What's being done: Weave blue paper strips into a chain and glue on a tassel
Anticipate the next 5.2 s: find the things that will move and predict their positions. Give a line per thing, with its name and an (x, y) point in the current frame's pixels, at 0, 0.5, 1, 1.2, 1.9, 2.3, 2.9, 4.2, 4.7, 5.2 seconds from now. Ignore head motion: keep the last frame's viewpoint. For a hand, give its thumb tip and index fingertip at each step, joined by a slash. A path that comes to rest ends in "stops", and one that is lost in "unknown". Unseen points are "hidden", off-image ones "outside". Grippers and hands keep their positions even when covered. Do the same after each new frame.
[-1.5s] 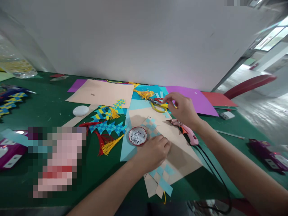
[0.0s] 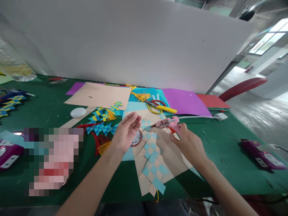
small googly eye: hidden hidden hidden hidden hidden hidden (164, 150) (165, 151) (163, 137) (146, 127)
left hand: (137, 115)/(135, 114) (136, 115)/(135, 114) (162, 166)/(167, 168) (161, 165)/(166, 167) (163, 164)/(166, 165) (164, 151)/(166, 148) (165, 153)/(167, 148) (164, 152)/(166, 145) (165, 169)/(170, 166) (165, 175)/(171, 175)
right hand: (172, 134)/(177, 132) (169, 134)/(174, 133) (170, 133)/(173, 130) (170, 134)/(173, 130) (172, 132)/(180, 128) (174, 135)/(180, 134) (169, 155)/(163, 154) (170, 151)/(168, 155) (169, 138)/(166, 139) (150, 129)/(150, 130)

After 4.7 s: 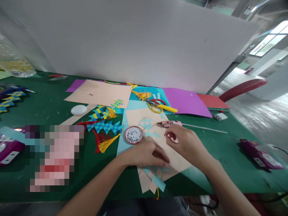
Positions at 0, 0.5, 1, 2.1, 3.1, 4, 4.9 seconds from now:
pink hot glue gun: (173, 124) (173, 124) (173, 124) (173, 124) (173, 124) (174, 126) (172, 130)
small googly eye: (165, 135) (147, 126) (147, 126) hidden (148, 127) stops
left hand: (166, 166)/(171, 164) (166, 172)/(172, 173) (166, 172)/(171, 172) (167, 171)/(171, 172) (167, 171)/(170, 171) (168, 172)/(171, 171) (177, 190)/(174, 184)
right hand: (170, 136)/(168, 138) (151, 127)/(151, 129) (151, 127)/(152, 129) (154, 131)/(153, 133) (188, 125)/(182, 119) (173, 131)/(180, 129) (175, 141)/(181, 137)

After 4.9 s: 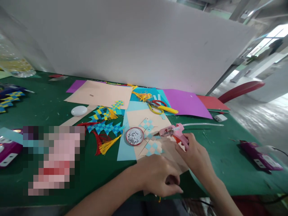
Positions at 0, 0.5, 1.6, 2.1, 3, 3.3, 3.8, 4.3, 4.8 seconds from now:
left hand: (180, 192)/(177, 186) (184, 195)/(178, 185) (185, 194)/(179, 184) (186, 194)/(179, 184) (185, 197)/(178, 185) (184, 196)/(178, 185) stops
right hand: (177, 142)/(183, 138) (177, 146)/(181, 140) (178, 146)/(180, 141) (179, 146)/(181, 141) (177, 138)/(183, 136) (165, 134)/(167, 129) (135, 134)/(137, 137) (134, 133)/(134, 133) (134, 130)/(135, 131)

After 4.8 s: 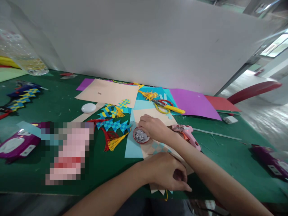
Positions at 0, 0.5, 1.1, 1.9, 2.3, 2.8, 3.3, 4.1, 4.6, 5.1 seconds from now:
small googly eye: hidden hidden hidden (146, 129) (155, 132) (177, 130) (178, 135) (160, 140) stops
left hand: (193, 194)/(187, 184) (193, 194)/(186, 184) (193, 194)/(187, 184) (193, 194)/(186, 185) (191, 187)/(184, 185) (166, 125)/(177, 140) (168, 128)/(158, 138) (147, 117)/(139, 130) stops
right hand: (141, 128)/(142, 129) (142, 129)/(142, 130) (142, 128)/(142, 129) (149, 130)/(147, 130) (159, 133)/(156, 134) (180, 131)/(178, 132) (182, 136)/(179, 137) (163, 141)/(163, 142) (164, 141)/(164, 143) (164, 142)/(163, 146)

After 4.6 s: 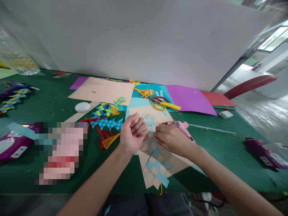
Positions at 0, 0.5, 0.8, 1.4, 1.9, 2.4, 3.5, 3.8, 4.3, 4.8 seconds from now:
pink hot glue gun: (180, 127) (180, 127) (180, 127) (180, 127) (182, 126) (183, 126) (179, 139) (179, 139) (191, 133) (185, 130)
left hand: (139, 114)/(131, 128) (139, 115)/(132, 128) (139, 114)/(132, 127) (139, 115)/(132, 127) (147, 134)/(144, 147) (164, 193)/(164, 171) unknown
right hand: (158, 138)/(158, 140) (159, 139)/(158, 142) (159, 140)/(156, 142) (165, 135)/(161, 137) (188, 138)/(193, 138) (183, 136)/(189, 134) (186, 151)/(187, 143) (186, 152)/(188, 143) (190, 148)/(199, 140) (185, 140)/(191, 137)

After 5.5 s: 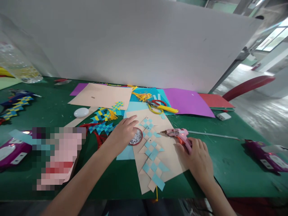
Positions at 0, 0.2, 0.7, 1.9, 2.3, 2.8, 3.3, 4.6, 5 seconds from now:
pink hot glue gun: (180, 134) (180, 134) (181, 134) (172, 138) stops
small googly eye: hidden hidden hidden hidden (132, 133) (147, 145) (153, 154) (153, 157) (152, 158)
left hand: (132, 130)/(134, 134) (134, 129)/(136, 133) (131, 128)/(133, 130) (122, 127)/(126, 124) stops
right hand: (179, 145)/(187, 140) (179, 145)/(187, 140) (179, 145)/(188, 139) (135, 135)/(135, 135) (137, 133)/(136, 135) (151, 144)/(149, 146) (157, 156)/(156, 156) (161, 163)/(154, 161) (162, 163)/(154, 158)

